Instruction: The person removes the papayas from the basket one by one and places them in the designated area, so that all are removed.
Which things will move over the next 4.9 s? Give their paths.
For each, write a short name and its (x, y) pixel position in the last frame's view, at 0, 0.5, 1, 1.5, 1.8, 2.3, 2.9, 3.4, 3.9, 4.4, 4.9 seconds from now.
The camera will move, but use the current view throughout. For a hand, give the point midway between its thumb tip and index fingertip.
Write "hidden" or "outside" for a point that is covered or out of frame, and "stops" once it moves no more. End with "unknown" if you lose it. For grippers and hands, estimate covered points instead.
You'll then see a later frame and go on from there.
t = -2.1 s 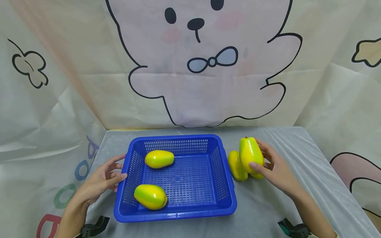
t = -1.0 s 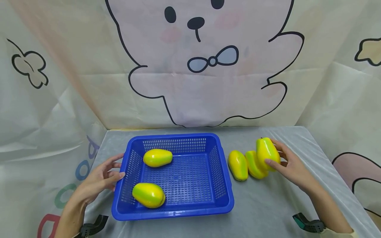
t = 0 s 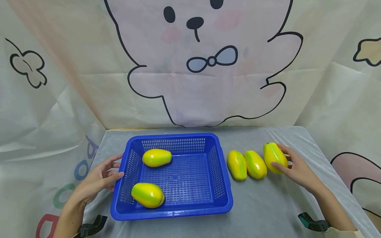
right hand: (278, 155) (276, 160) (274, 162) (275, 160) (276, 159) (275, 156) (264, 151) (238, 151) (217, 159) (198, 168) (182, 168)

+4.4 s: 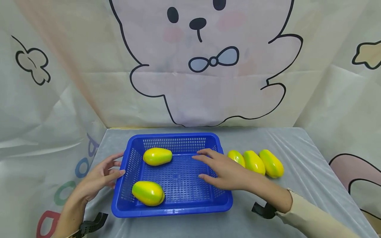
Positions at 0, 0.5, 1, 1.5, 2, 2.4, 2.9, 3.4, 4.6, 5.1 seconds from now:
yellow-green papaya: (148, 193) (148, 193) (148, 193) (148, 193) (148, 193) (148, 193) (147, 195) (152, 192) (174, 181) (180, 175)
right hand: (198, 168) (182, 167) (162, 177) (151, 189) (143, 191) (141, 194) (143, 196) (148, 194) (169, 181) (178, 175)

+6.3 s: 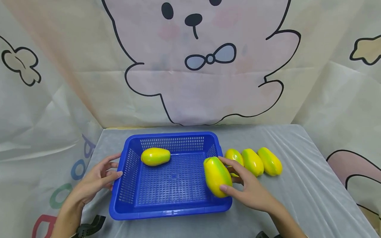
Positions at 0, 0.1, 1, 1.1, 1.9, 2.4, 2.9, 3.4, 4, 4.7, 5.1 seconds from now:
yellow-green papaya: (218, 177) (221, 177) (245, 185) (247, 186) (247, 193) (248, 196) (250, 195) (247, 195) (244, 200) stops
right hand: (222, 172) (225, 172) (250, 180) (252, 181) (247, 189) (247, 192) (251, 190) (252, 187) (253, 177) (236, 162) (224, 158)

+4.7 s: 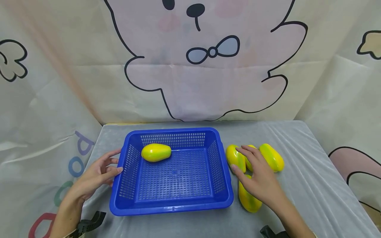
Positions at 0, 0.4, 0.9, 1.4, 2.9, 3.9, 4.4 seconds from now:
right hand: (238, 159) (226, 155) (214, 153) (206, 152) (168, 149) (154, 152) (149, 153)

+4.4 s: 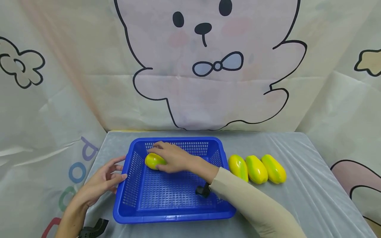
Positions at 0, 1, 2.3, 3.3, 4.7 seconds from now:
yellow-green papaya: (158, 161) (158, 164) (160, 168) (176, 166) (201, 171)
right hand: (153, 160) (154, 164) (155, 169) (173, 167) (202, 167)

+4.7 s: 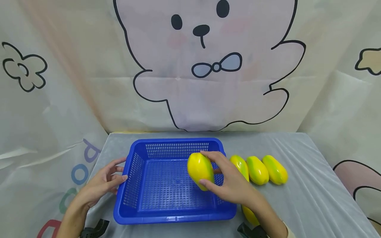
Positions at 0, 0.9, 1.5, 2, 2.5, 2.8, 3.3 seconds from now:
yellow-green papaya: (201, 171) (218, 175) (236, 177) (253, 184) (270, 189) (277, 195) (274, 200)
right hand: (202, 167) (222, 170) (241, 173) (259, 178) (277, 183) (283, 190) (277, 193)

